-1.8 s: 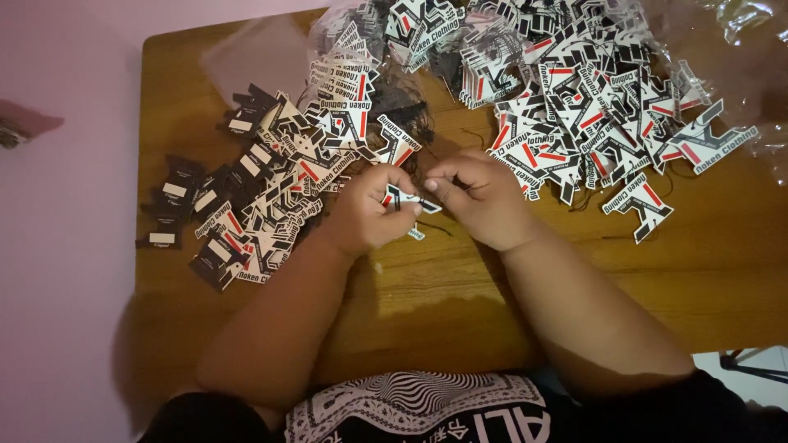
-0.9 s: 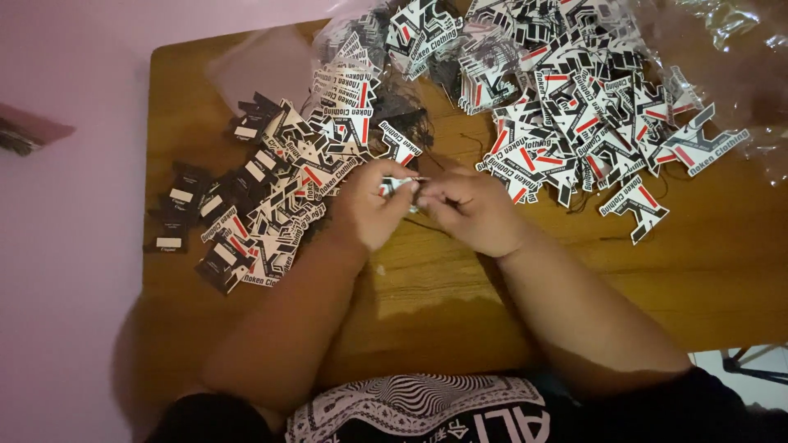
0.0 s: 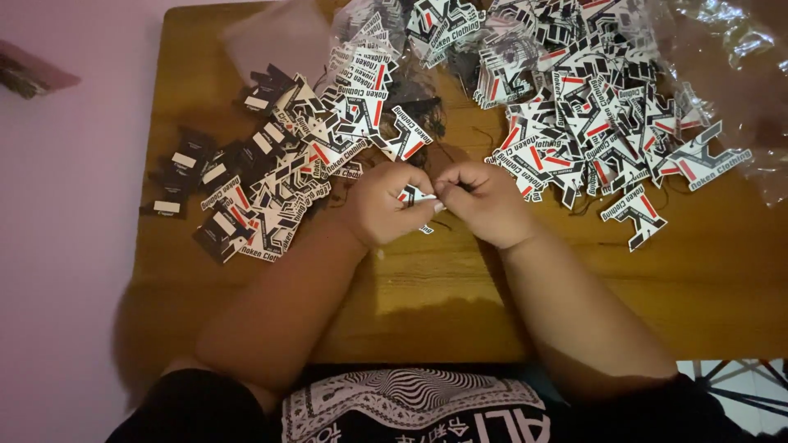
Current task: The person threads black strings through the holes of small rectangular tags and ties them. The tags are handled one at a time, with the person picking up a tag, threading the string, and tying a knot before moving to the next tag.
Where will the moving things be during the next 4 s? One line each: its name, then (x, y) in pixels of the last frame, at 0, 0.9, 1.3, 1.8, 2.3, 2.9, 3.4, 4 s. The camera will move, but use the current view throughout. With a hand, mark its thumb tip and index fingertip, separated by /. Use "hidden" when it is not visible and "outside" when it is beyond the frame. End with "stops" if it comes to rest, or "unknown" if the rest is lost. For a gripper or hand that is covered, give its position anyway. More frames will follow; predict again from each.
white, black and red clothing tag: (419, 202) (609, 67) hidden hidden hidden hidden hidden hidden
white, black and red clothing tag with black back: hidden hidden hidden (360, 114) (423, 184) (421, 185) (411, 175) (330, 141)
thin black string: (438, 194) (564, 101) hidden hidden hidden hidden hidden hidden
left hand: (436, 207)/(430, 190) (351, 132)/(325, 104) (348, 151)/(320, 122) (351, 117)/(354, 120) (406, 170)/(423, 175) (408, 163)/(429, 161) (407, 159)/(420, 160) (325, 122)/(336, 132)
right hand: (439, 188)/(435, 192) (558, 113)/(546, 110) (433, 197)/(437, 174) (435, 188)/(439, 189) (448, 176)/(439, 169) (422, 183)/(419, 161) (427, 191)/(423, 179) (443, 185)/(445, 185)

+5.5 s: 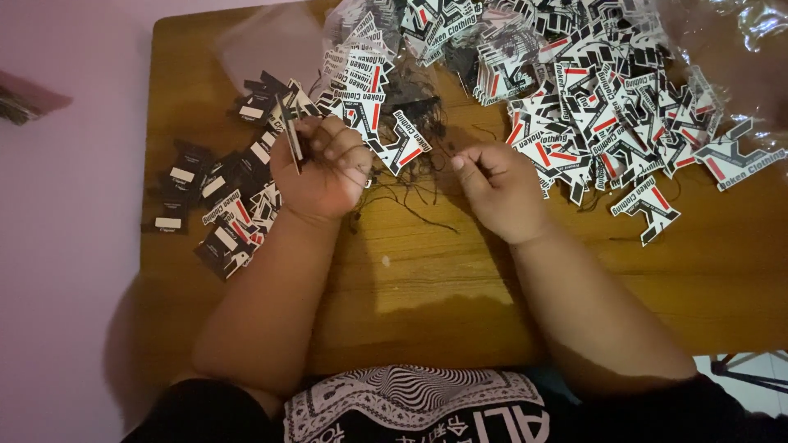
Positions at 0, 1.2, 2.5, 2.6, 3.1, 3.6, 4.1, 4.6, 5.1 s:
white, black and red clothing tag with black back: (292, 135) (432, 212) (432, 200) (433, 206) stops
thin black string: (447, 154) (441, 188) hidden hidden hidden hidden hidden (435, 185) (450, 169)
left hand: (294, 130)/(300, 134) (424, 197)/(433, 208) (421, 189)/(426, 172) (424, 194)/(430, 175) (428, 198)/(429, 183) (433, 202)/(431, 187) (430, 196)/(428, 184) (435, 194)/(433, 181) (433, 201)/(436, 184)
right hand: (462, 159)/(457, 168) (443, 185)/(444, 196) (445, 196)/(442, 187) (438, 195)/(438, 189) (437, 198)/(433, 197) (439, 190)/(435, 191) (445, 186)/(433, 185) (436, 197)/(435, 194) (463, 163)/(460, 166)

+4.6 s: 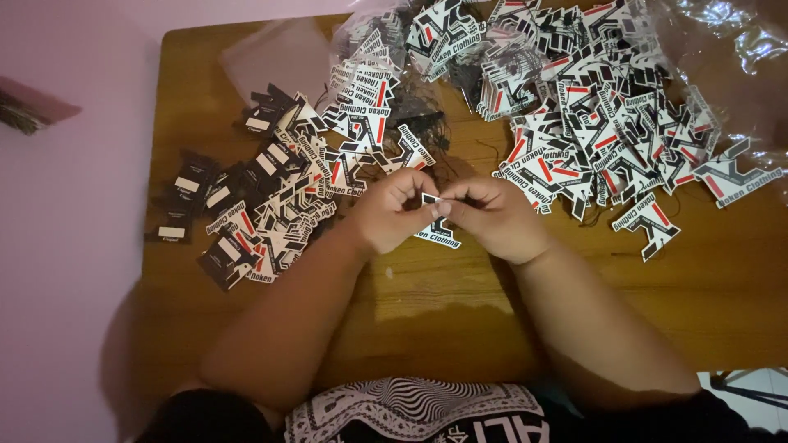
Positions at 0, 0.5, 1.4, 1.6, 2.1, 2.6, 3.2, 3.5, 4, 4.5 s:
white, black and red clothing tag with black back: (437, 220) (439, 223) (423, 198) (423, 191) (421, 208) (415, 193) (416, 194) (422, 199) (419, 204) (415, 198)
thin black string: (440, 198) (454, 183) (442, 194) (438, 202) (442, 196) (437, 197) (441, 194) (440, 204) (442, 205) (443, 198)
left hand: (440, 207)/(438, 194) (438, 214)/(441, 198) (420, 190)/(421, 175) (418, 189)/(417, 173) (427, 210)/(427, 190) (424, 203)/(423, 191) (429, 203)/(424, 188) (425, 200)/(419, 183) (433, 213)/(425, 195) (427, 191)/(417, 179)
right hand: (441, 210)/(440, 207) (468, 176)/(465, 180) (443, 202)/(442, 194) (438, 212)/(438, 206) (449, 194)/(451, 194) (444, 205)/(444, 211) (446, 201)/(443, 202) (441, 202)/(440, 204) (444, 201)/(446, 199) (447, 206)/(437, 200)

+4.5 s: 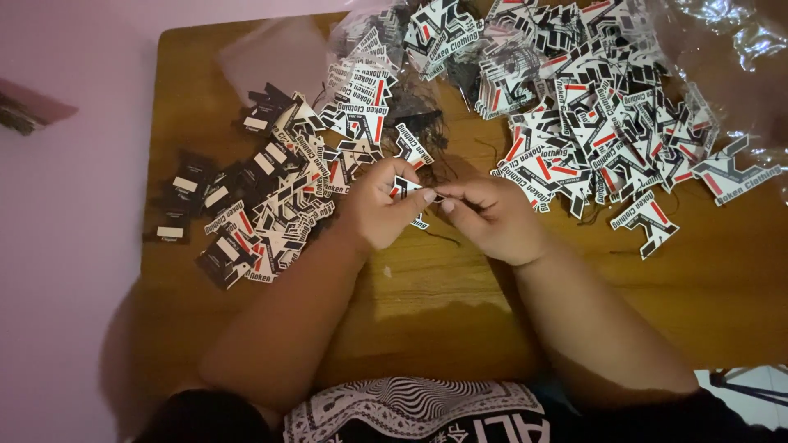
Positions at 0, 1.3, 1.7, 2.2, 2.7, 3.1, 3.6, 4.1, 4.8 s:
white, black and red clothing tag with black back: (415, 197) (704, 235) stops
white, black and red clothing tag: hidden hidden hidden hidden hidden hidden (350, 152) (357, 141) (412, 188)
thin black string: (443, 197) (694, 294) stops
left hand: (427, 190)/(417, 177) (409, 187)/(374, 146) (372, 167)/(339, 131) (340, 160)/(323, 148) (349, 145)/(327, 122) (361, 165)/(338, 146) (357, 153)/(347, 143) (352, 148)/(345, 143) (400, 183)/(402, 175)
right hand: (447, 205)/(437, 198) (431, 237)/(433, 227) (437, 202)/(430, 205) (447, 202)/(448, 203) (445, 205)/(445, 206) (441, 205)/(442, 206) (443, 205)/(445, 203) (442, 202)/(443, 203) (445, 197)/(446, 195)

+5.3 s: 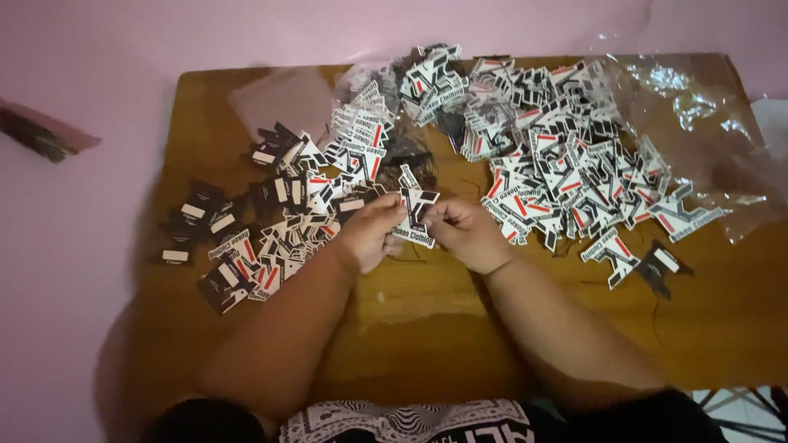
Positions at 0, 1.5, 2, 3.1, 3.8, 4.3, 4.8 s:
white, black and red clothing tag: (416, 217) (418, 232) (417, 236) (421, 223) (423, 229) (412, 224) (421, 229)
left hand: (403, 210)/(401, 214) (409, 223)/(418, 222) (407, 229)/(421, 226) (410, 220)/(418, 217) (408, 227)/(418, 224) (403, 217)/(417, 215) (423, 231)/(424, 226)
right hand: (425, 221)/(425, 221) (437, 206)/(437, 206) (437, 215)/(440, 208) (442, 207)/(428, 195) (470, 180)/(466, 177) (454, 208)/(452, 200) (440, 206)/(436, 202)

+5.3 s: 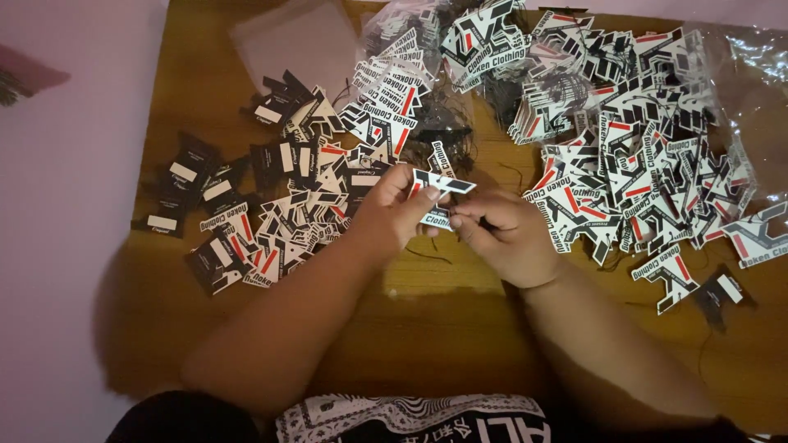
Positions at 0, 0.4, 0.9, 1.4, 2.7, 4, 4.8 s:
white, black and red clothing tag: (437, 198) (445, 219) (431, 192) (436, 204) (434, 225) (438, 231) (433, 226)
thin black string: (453, 213) (473, 198) (450, 216) (451, 216) (458, 216) (464, 217) hidden
left hand: (438, 192)/(437, 187) (448, 218)/(447, 212) (431, 199)/(430, 197) (435, 199)/(432, 194) (451, 224)/(452, 215) (456, 229)/(456, 215) (444, 211)/(444, 206)
right hand: (455, 219)/(455, 213) (484, 196)/(482, 191) (453, 222)/(450, 218) (451, 222)/(454, 220) (463, 216)/(462, 215) (469, 212)/(457, 224) (440, 248)/(448, 229)

